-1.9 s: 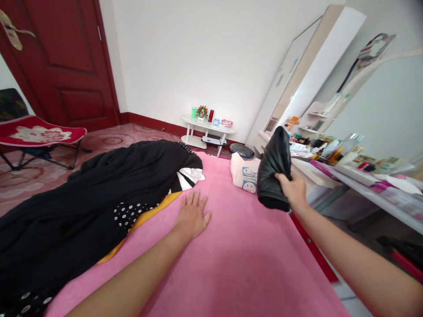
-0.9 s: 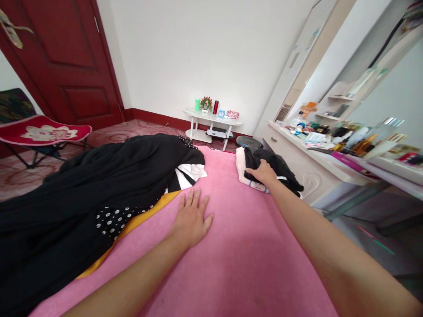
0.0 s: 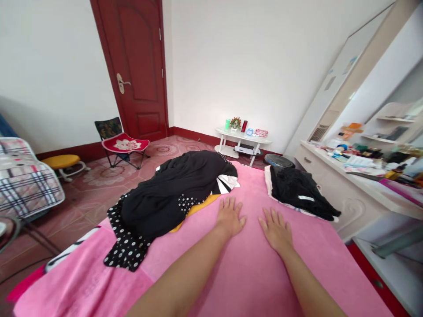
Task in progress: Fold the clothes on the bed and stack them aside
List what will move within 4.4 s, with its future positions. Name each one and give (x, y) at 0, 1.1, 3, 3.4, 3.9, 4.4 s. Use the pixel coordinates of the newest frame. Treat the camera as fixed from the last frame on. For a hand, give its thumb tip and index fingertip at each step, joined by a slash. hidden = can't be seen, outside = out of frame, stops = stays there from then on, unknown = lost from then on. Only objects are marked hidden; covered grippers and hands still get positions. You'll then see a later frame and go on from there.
black dress with polka-dot sleeves: (165, 198) (167, 195) (259, 250) (256, 254) (276, 285) (277, 304)
left hand: (247, 216)/(241, 203) (133, 203)/(128, 204) (206, 280)/(218, 259) (201, 278)/(207, 276) (206, 264)/(209, 245) (211, 247)/(212, 230)
right hand: (261, 219)/(266, 209) (265, 249)/(270, 233) outside (290, 302)/(278, 276) unknown

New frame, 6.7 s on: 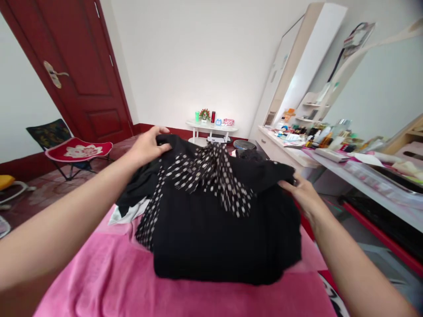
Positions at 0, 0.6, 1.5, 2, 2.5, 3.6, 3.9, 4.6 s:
black dress with polka-dot sleeves: (221, 216) (218, 205) (221, 204) (219, 198) (218, 199) (227, 139) (212, 197) (194, 196)
left hand: (168, 152)/(167, 140) (170, 228)/(173, 213) (188, 213)/(192, 205) (179, 232)/(191, 224) (184, 227)/(188, 220) (162, 115)/(159, 110) (145, 201)/(163, 198) (167, 196)/(168, 191)
right hand: (279, 183)/(279, 176) (254, 250)/(252, 227) (255, 245)/(258, 223) (296, 185)/(297, 175) unknown

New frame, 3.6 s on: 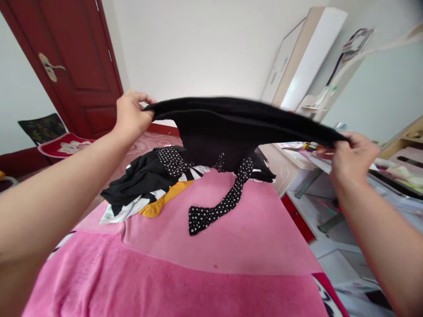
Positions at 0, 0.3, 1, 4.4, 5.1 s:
black dress with polka-dot sleeves: (225, 137) (208, 195) (190, 194) (218, 218) (220, 216)
left hand: (158, 109)/(155, 104) (139, 197)/(158, 195) (162, 193)/(163, 188) (206, 195)/(208, 187) unknown

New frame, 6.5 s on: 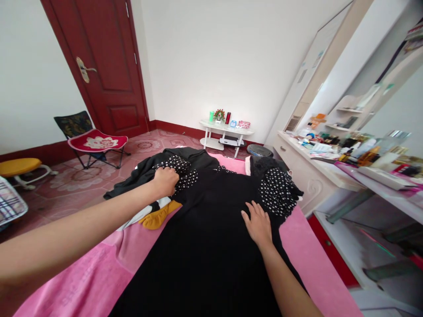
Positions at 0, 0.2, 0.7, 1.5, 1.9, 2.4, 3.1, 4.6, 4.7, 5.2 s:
black dress with polka-dot sleeves: (215, 238) (215, 234) (219, 234) (224, 234) (228, 228) (227, 227) (222, 252) (212, 238) (212, 241) (211, 262)
left hand: (171, 186)/(173, 183) (199, 174)/(201, 174) unknown
right hand: (245, 212)/(247, 203) (245, 211)/(247, 203) (245, 211)/(247, 203) (245, 211)/(247, 203) (248, 190)/(249, 189) (238, 181)/(242, 173) (303, 303)/(306, 284) (233, 231)/(229, 229) (233, 232)/(228, 231) (226, 244)/(219, 239)

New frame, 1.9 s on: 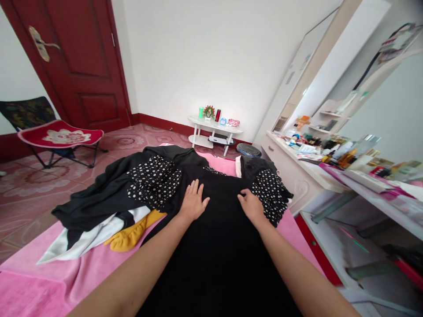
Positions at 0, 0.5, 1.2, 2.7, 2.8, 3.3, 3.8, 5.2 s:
black dress with polka-dot sleeves: (218, 240) (216, 237) (211, 272) (199, 258) (199, 264) (198, 295) (203, 285) (227, 230)
left hand: (208, 198)/(203, 184) (208, 196)/(200, 182) (203, 229)/(204, 213) (147, 166)/(144, 165) (146, 149)/(144, 149) (169, 250)/(178, 225) outside (226, 252)/(225, 252)
right hand: (239, 196)/(241, 194) (229, 184)/(233, 176) outside/(302, 303) (225, 249)/(219, 245) (225, 250)/(218, 248) (216, 268)/(208, 261) (222, 211)/(225, 205) (214, 177)/(217, 175)

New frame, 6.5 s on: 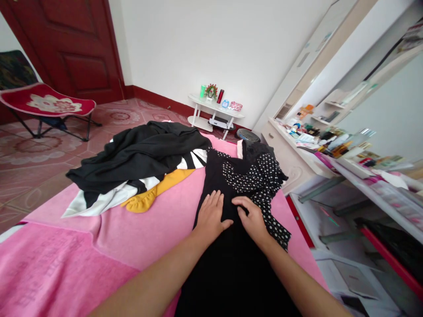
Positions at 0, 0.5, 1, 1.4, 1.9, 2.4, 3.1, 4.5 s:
black dress with polka-dot sleeves: (233, 233) (234, 229) (235, 224) (239, 228) (237, 225) (239, 228) (243, 232) (238, 221)
left hand: (230, 219)/(224, 195) (209, 180)/(210, 174) (205, 171)/(207, 171) (225, 204)/(227, 191) unknown
right hand: (240, 207)/(232, 204) (236, 288)/(228, 285) (236, 282)/(232, 289) (255, 255)/(248, 250) (291, 217)/(296, 220) unknown

